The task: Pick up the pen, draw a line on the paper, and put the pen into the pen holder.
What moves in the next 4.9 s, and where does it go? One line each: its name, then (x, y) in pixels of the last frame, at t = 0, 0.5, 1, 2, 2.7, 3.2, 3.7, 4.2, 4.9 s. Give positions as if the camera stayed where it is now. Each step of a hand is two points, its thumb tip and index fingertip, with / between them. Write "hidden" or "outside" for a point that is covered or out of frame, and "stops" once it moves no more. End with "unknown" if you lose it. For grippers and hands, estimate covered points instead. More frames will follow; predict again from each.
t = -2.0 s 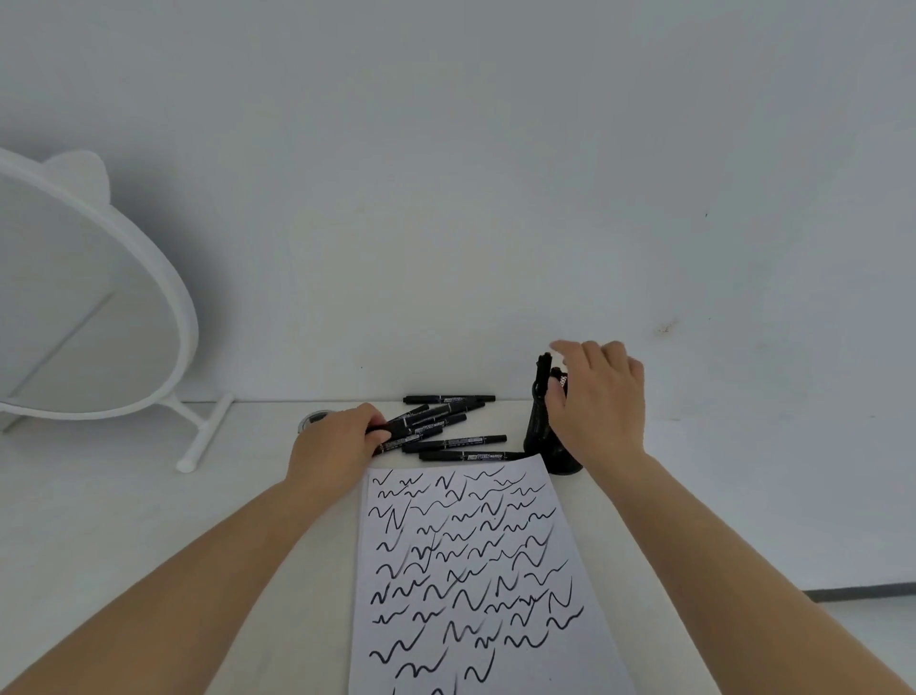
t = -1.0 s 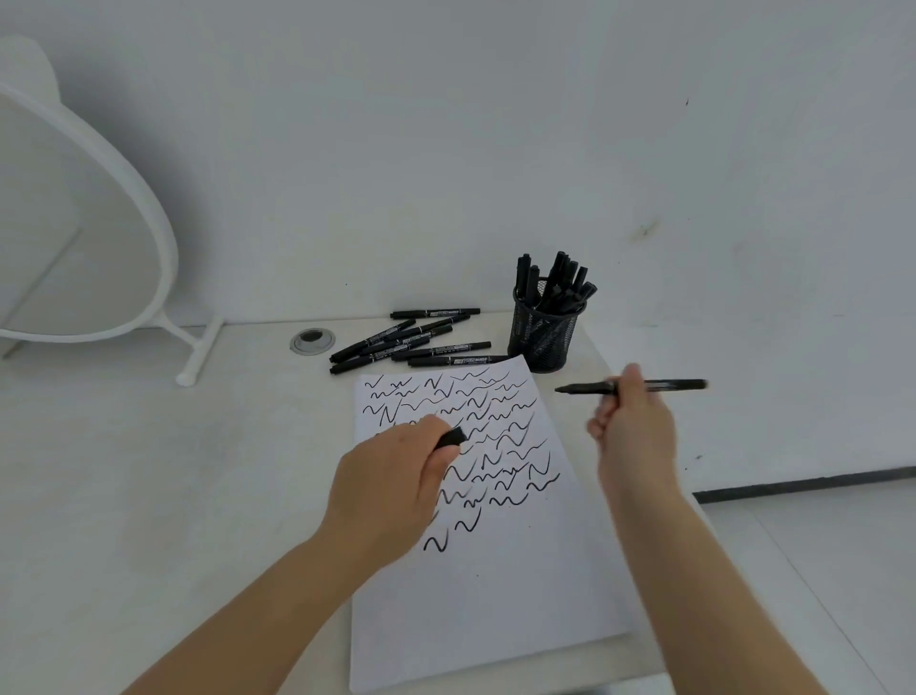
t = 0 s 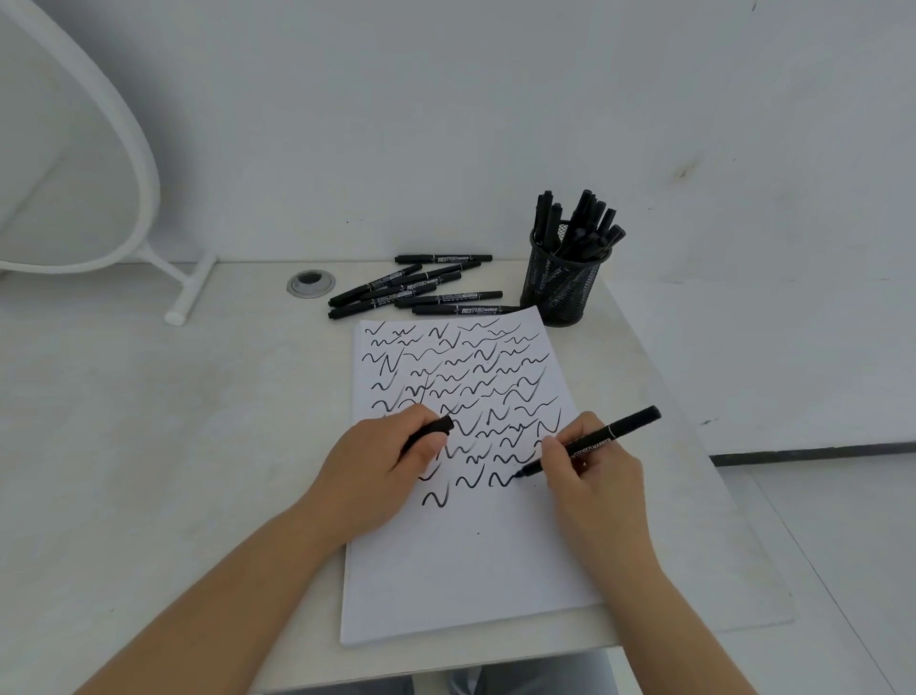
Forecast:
black marker pen: (587, 443) (572, 429) (562, 440) (512, 449) (484, 420) (487, 368) (640, 157) (584, 204) hidden
black marker pen: (465, 310) (465, 310) (465, 310) (465, 310) (465, 310) (465, 310) (465, 310) (476, 305) (458, 268)
left hand: (439, 429)/(437, 447) (448, 441)/(451, 456) (450, 445)/(453, 456) (464, 452)/(464, 454) (431, 420)/(436, 423) (486, 372)/(470, 363) (426, 295)/(431, 286) (438, 307)/(437, 302) (413, 273)/(409, 272)
right hand: (548, 441)/(554, 462) (562, 408)/(530, 419) (556, 428)/(552, 437) (525, 438)/(513, 448) (533, 420)/(539, 416) (484, 385)/(485, 368) (641, 147)/(680, 95) (582, 207)/(587, 157) (566, 219)/(572, 179)

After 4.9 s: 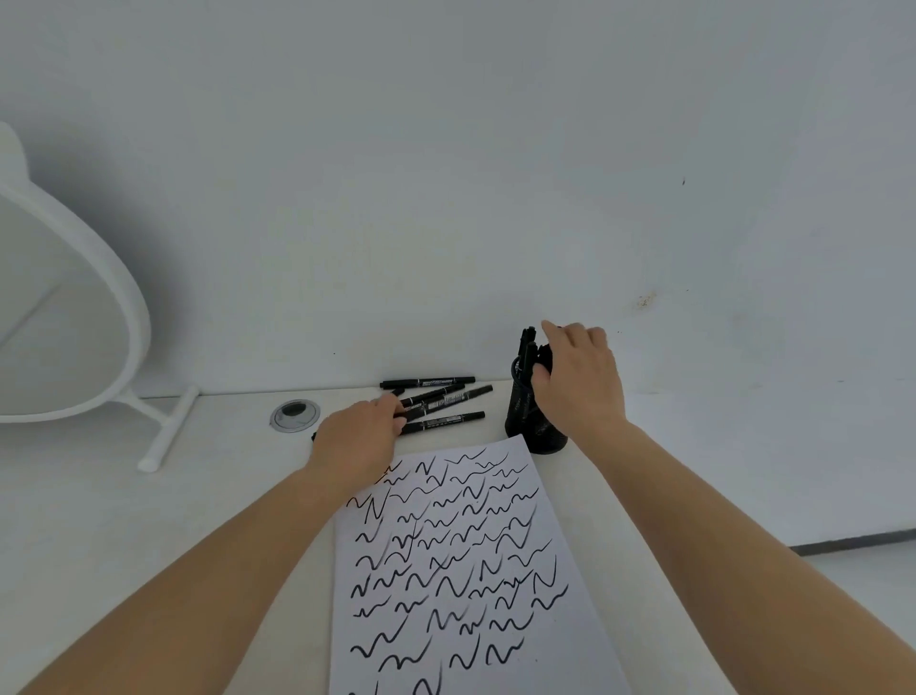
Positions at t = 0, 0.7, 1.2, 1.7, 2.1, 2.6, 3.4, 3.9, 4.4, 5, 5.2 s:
black marker pen: (444, 401) (488, 512) (475, 660) outside (488, 673) (490, 685) (440, 682) (432, 688) (431, 636) (527, 433) (578, 366)
left hand: (399, 407)/(395, 403) (440, 538)/(436, 571) (324, 603)/(343, 626) (342, 624)/(358, 644) (355, 646)/(365, 653) (371, 674)/(377, 678) (379, 682)/(387, 684) (378, 685)/outside (380, 622)/(387, 625) (360, 442)/(356, 447) (336, 431)/(339, 423)
right hand: (544, 356)/(546, 319) (461, 486)/(441, 535) (425, 645)/(435, 688) outside (432, 655)/(435, 658) (472, 658)/(435, 668) (436, 670)/(430, 680) (421, 678)/(420, 686) (459, 616)/(460, 634) (520, 422)/(530, 409) (569, 362)/(582, 330)

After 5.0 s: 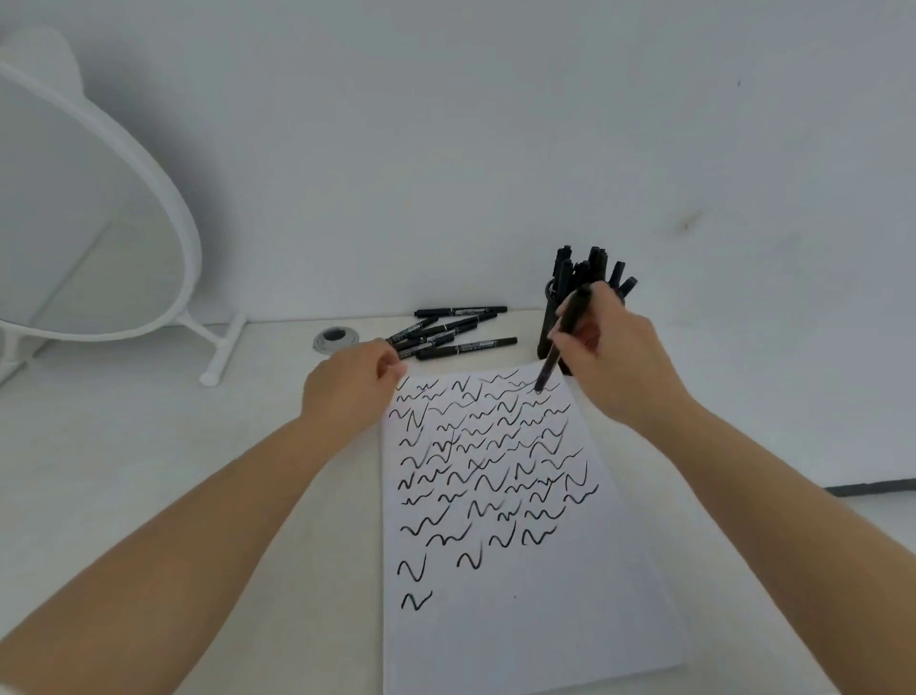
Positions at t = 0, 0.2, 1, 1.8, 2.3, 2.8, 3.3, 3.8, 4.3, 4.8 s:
black marker pen: (563, 340) (615, 277) (593, 292) hidden hidden hidden hidden hidden hidden hidden
black marker pen: (422, 345) (422, 345) (410, 347) (476, 394) (550, 403) (530, 508) (519, 516) (546, 502) (515, 513) (498, 520)
left hand: (400, 359)/(395, 365) (376, 352)/(378, 346) (369, 351)/(365, 350) (437, 428)/(446, 435) (424, 469)/(418, 480) (399, 495)/(413, 508) (405, 503)/(418, 513) (415, 522)/(428, 514) (429, 537)/(436, 537) (430, 534)/(438, 553)
right hand: (556, 331)/(566, 318) (606, 273)/(621, 241) (591, 292)/(587, 269) (481, 373)/(458, 390) (548, 387)/(524, 415) (474, 509)/(486, 531) (463, 523)/(477, 536) (513, 496)/(487, 503) (482, 520)/(484, 525) (453, 539)/(461, 533)

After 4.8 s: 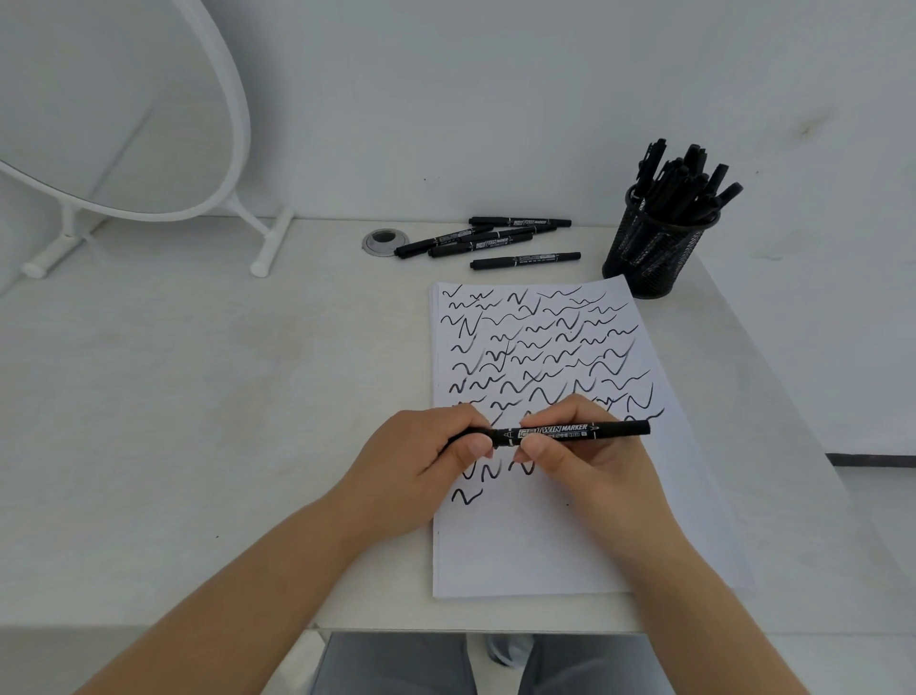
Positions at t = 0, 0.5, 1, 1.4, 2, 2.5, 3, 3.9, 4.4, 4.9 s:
black marker pen: (551, 433) (552, 442) (526, 406) (542, 348) (712, 176) (717, 144) (674, 189) hidden hidden hidden
black marker pen: (525, 259) (525, 259) (525, 259) (525, 259) (525, 259) (529, 261) (517, 248) (598, 311) (708, 320) (598, 441)
left hand: (488, 431)/(492, 454) (483, 436)/(482, 472) (462, 392)/(459, 397) (544, 346)/(542, 343) (498, 260)/(499, 262) (491, 254)/(488, 248) (484, 250)/(476, 239) (543, 338)/(524, 375) (424, 336)/(411, 357) (471, 389)/(475, 409)
right hand: (510, 440)/(522, 434) (517, 453)/(519, 443) (553, 408)/(546, 409) (520, 359)/(518, 366) (705, 160)/(729, 80) (711, 137)/(735, 72) (657, 190)/(666, 171) (579, 291)/(549, 318) (666, 302)/(661, 339) (547, 445)/(552, 451)

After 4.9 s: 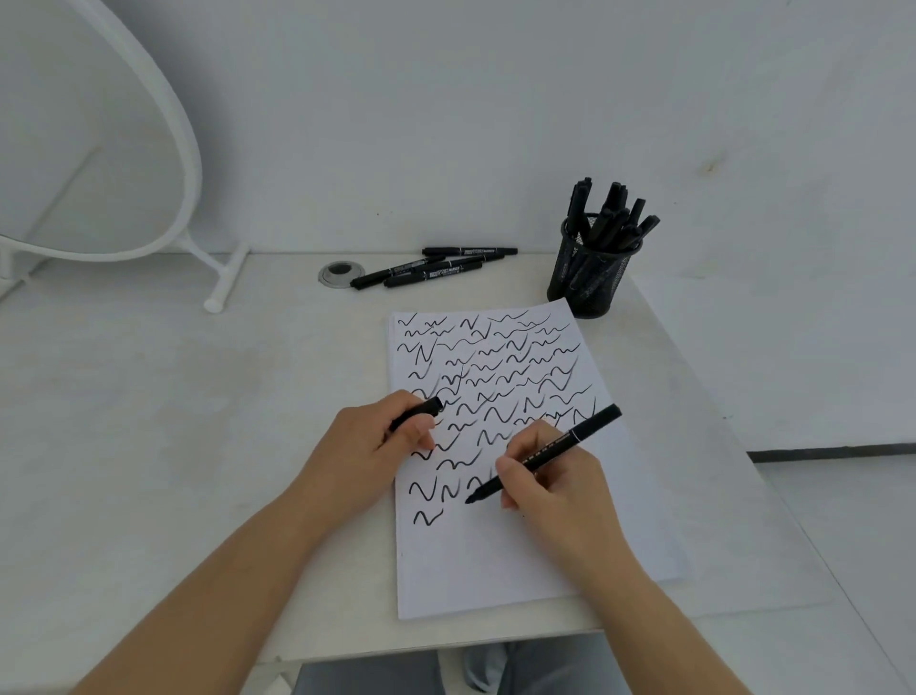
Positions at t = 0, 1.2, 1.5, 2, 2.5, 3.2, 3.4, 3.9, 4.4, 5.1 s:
black marker pen: (544, 454) (571, 446) (543, 446) (525, 451) (520, 460) (508, 396) (504, 383) (611, 215) (603, 175) (581, 206)
left hand: (426, 413)/(431, 432) (459, 446)/(467, 443) (468, 459)/(474, 451) (465, 457)/(474, 460) (463, 462)/(468, 477) (460, 401)/(451, 417) (490, 369)/(472, 379) (429, 285)/(424, 277) (403, 279)/(401, 270) (393, 265)/(386, 266)
right hand: (497, 461)/(501, 466) (546, 432)/(520, 441) (521, 443)/(519, 447) (499, 453)/(506, 448) (489, 462)/(495, 452) (540, 395)/(540, 380) (509, 400)/(507, 380) (607, 205)/(619, 187) (606, 171)/(613, 110) (580, 226)/(583, 196)

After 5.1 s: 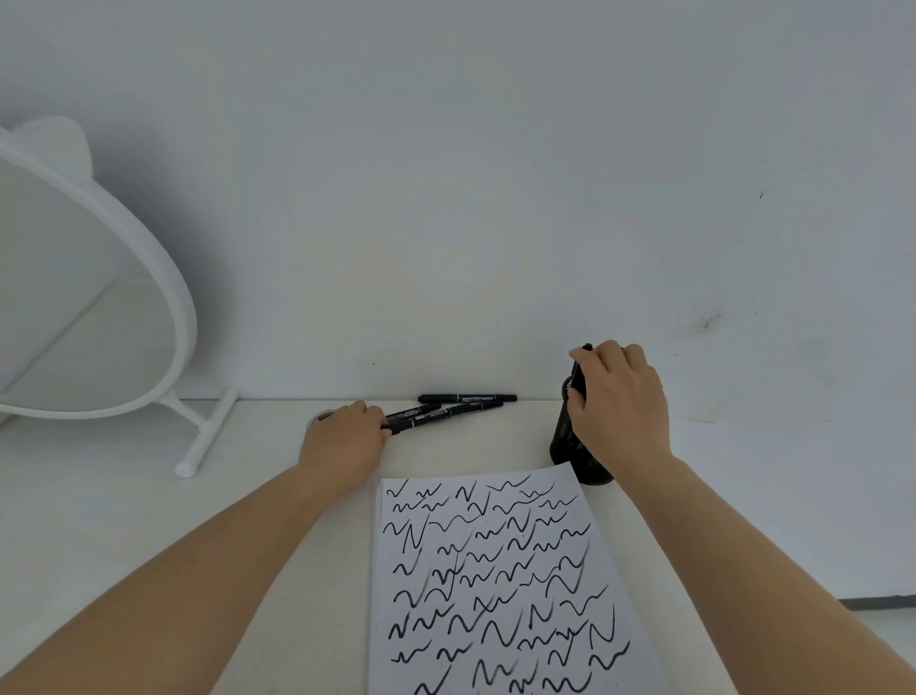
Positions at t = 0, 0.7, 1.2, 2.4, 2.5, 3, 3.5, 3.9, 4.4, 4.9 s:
black marker pen: (419, 418) (557, 538) (749, 570) (648, 692) (645, 690) outside outside outside outside (512, 629)
left hand: (385, 419)/(379, 416) (505, 569)/(506, 597) (457, 654)/(436, 682) (438, 643)/(438, 680) (454, 665)/(460, 667) outside outside outside outside (464, 633)/(466, 651)
right hand: (582, 389)/(584, 358) (556, 517)/(526, 537) (719, 549)/(693, 587) (564, 670)/outside (562, 672)/(586, 694) outside outside outside outside (527, 642)/(531, 627)

